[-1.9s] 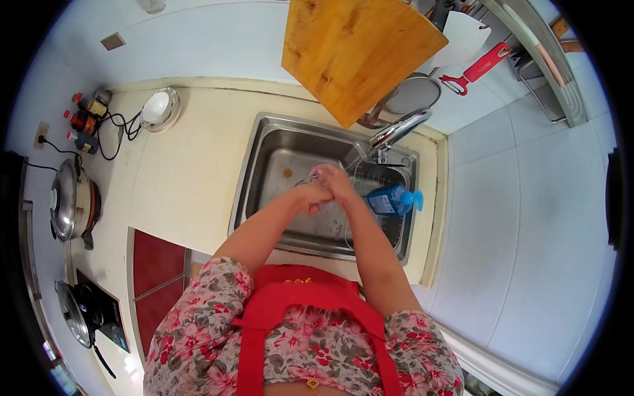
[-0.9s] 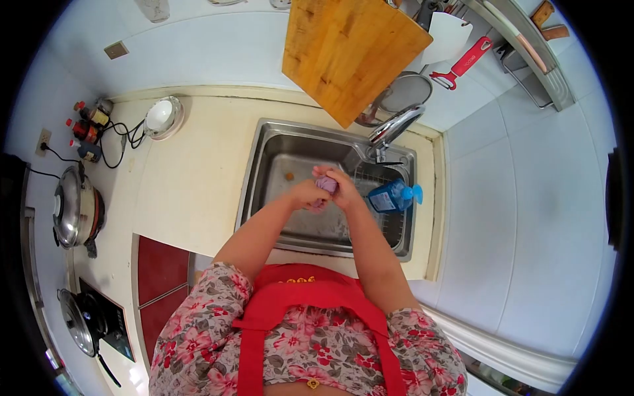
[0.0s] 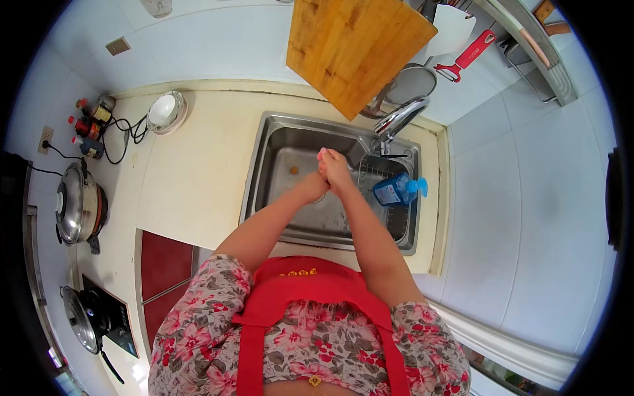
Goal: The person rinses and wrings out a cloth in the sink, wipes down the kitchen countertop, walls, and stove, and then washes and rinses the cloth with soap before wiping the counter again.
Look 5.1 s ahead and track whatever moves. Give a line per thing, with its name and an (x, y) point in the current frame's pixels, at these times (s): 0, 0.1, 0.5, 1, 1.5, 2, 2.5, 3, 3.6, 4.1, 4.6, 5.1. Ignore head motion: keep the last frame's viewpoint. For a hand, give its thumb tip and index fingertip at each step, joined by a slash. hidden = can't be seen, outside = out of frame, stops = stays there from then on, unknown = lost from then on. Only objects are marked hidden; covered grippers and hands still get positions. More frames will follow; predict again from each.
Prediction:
purple cleaning cloth: hidden hidden hidden hidden (318, 170) (329, 176) (327, 186) (298, 183) (147, 339) outside outside (144, 389)
left hand: (332, 184)/(330, 184) (329, 185)/(328, 184) (323, 182)/(320, 185) (324, 182)/(320, 184) (316, 178)/(309, 166) (327, 186)/(316, 173) (295, 169)/(299, 161) (281, 195)/(278, 189) (151, 356)/(145, 352) outside outside (147, 390)/(139, 388)
right hand: (320, 150)/(317, 159) (323, 147)/(319, 157) (328, 144)/(325, 156) (334, 146)/(331, 159) (333, 162)/(330, 159) (329, 159)/(323, 153) (348, 165)/(348, 156) (315, 181)/(320, 179) (140, 325)/(138, 323) (137, 392)/(136, 391) (142, 391)/(140, 391) (146, 388)/(138, 386)

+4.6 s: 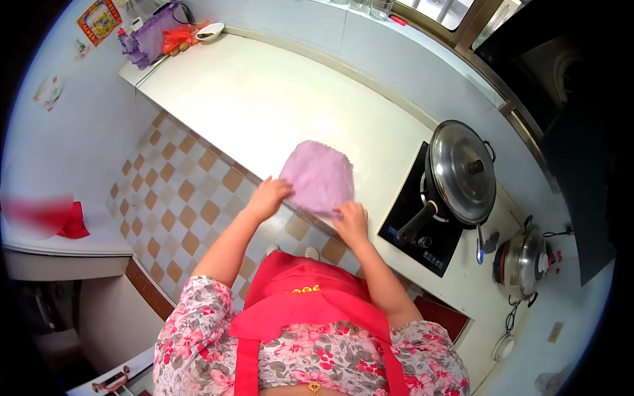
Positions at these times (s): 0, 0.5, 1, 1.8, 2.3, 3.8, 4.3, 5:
purple cleaning cloth: (317, 178) (313, 175) (348, 194) (393, 124) (359, 114) (352, 207) (379, 162) (387, 127)
left hand: (282, 200)/(289, 192) (310, 182)/(315, 161) (341, 201)/(355, 184) (391, 123)/(399, 112) (357, 117)/(362, 101) (334, 221)/(355, 204) unknown
right hand: (339, 220)/(339, 212) (314, 180)/(320, 163) unknown

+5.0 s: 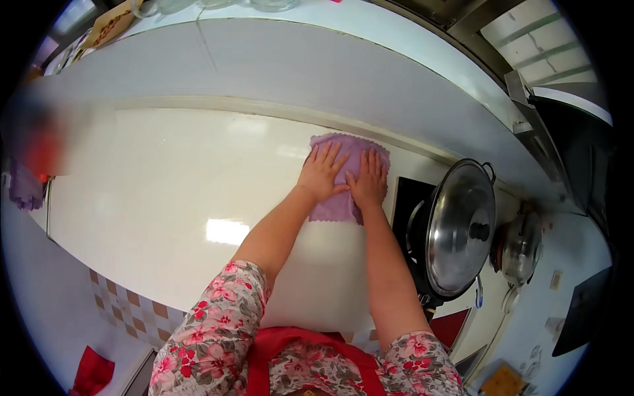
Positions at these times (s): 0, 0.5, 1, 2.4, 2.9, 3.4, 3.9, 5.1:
purple cleaning cloth: (346, 175) (283, 231) (223, 295) (95, 256) (120, 230) (168, 219) (194, 163) (150, 231)
right hand: (347, 172)/(366, 151) (283, 230)/(301, 205) (226, 313)/(233, 288) (97, 268)/(92, 246) (124, 235)/(121, 212) (175, 226)/(182, 201) (203, 164)/(214, 140) (152, 247)/(156, 219)

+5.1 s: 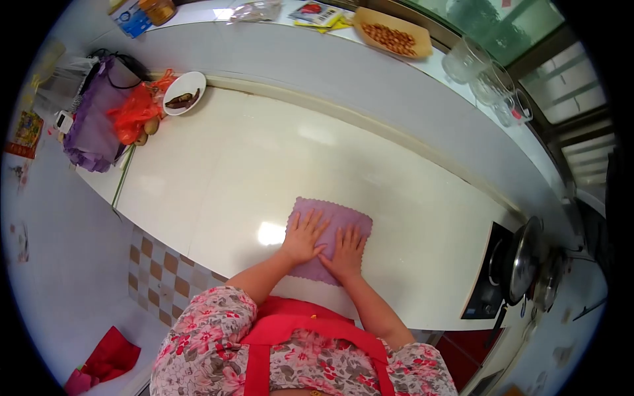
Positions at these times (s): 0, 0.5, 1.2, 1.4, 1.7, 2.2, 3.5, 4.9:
purple cleaning cloth: (329, 238) (281, 163) (246, 129) (227, 149) (206, 196) (181, 236) (179, 219) (384, 228)
left hand: (324, 246)/(328, 219) (280, 166)/(279, 139) (245, 126)/(243, 106) (225, 151)/(223, 130) (205, 200)/(198, 179) (183, 243)/(172, 222) (182, 221)/(168, 202) (371, 234)/(367, 210)
right hand: (322, 254)/(340, 228) (279, 175)/(292, 148) (244, 136)/(257, 116) (226, 161)/(237, 137) (207, 210)/(212, 185) (185, 254)/(185, 231) (183, 232)/(180, 209) (387, 235)/(393, 222)

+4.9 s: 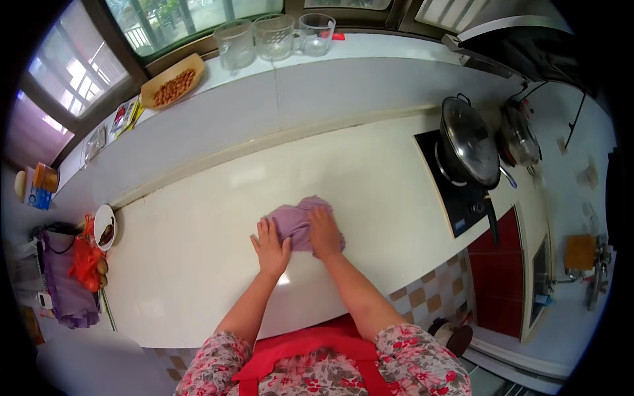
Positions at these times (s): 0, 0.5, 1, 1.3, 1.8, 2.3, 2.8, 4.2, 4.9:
purple cleaning cloth: (299, 225) (364, 107) (369, 107) (401, 103) (430, 78) (432, 85) (387, 74) (385, 114) (323, 127)
left hand: (289, 239)/(272, 222) (326, 209)/(314, 188) (327, 208)/(313, 186) (345, 169)/(332, 149) unknown
right hand: (309, 227)/(307, 213) (373, 105)/(369, 100) (365, 94)/(379, 103) (408, 93)/(407, 102) (431, 70)/(443, 73) (433, 78)/(432, 79) (375, 70)/(394, 67) (389, 106)/(398, 113) (309, 122)/(333, 125)

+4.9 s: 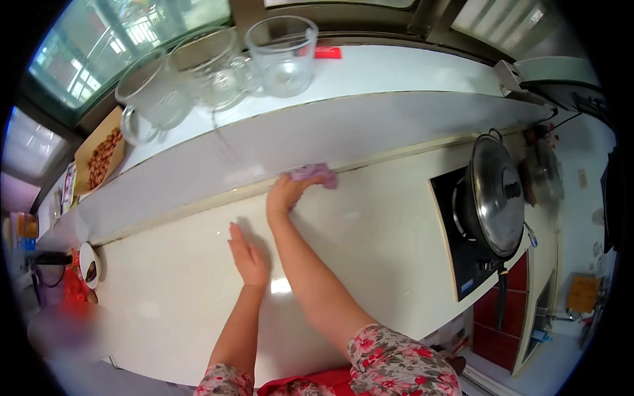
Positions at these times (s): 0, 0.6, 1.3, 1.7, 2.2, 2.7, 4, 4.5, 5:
purple cleaning cloth: (311, 176) (238, 207) (183, 212) (291, 168) (321, 140) (236, 153) (141, 228) (127, 232) (119, 235)
left hand: (255, 243)/(240, 224) (201, 286)/(188, 269) unknown
right hand: (292, 170)/(324, 172) (233, 204)/(241, 195) (180, 217)/(183, 217) (278, 167)/(271, 171) (319, 124)/(319, 120) (208, 156)/(214, 146) (133, 233)/(133, 227) (128, 239)/(126, 235) (118, 245)/(119, 244)

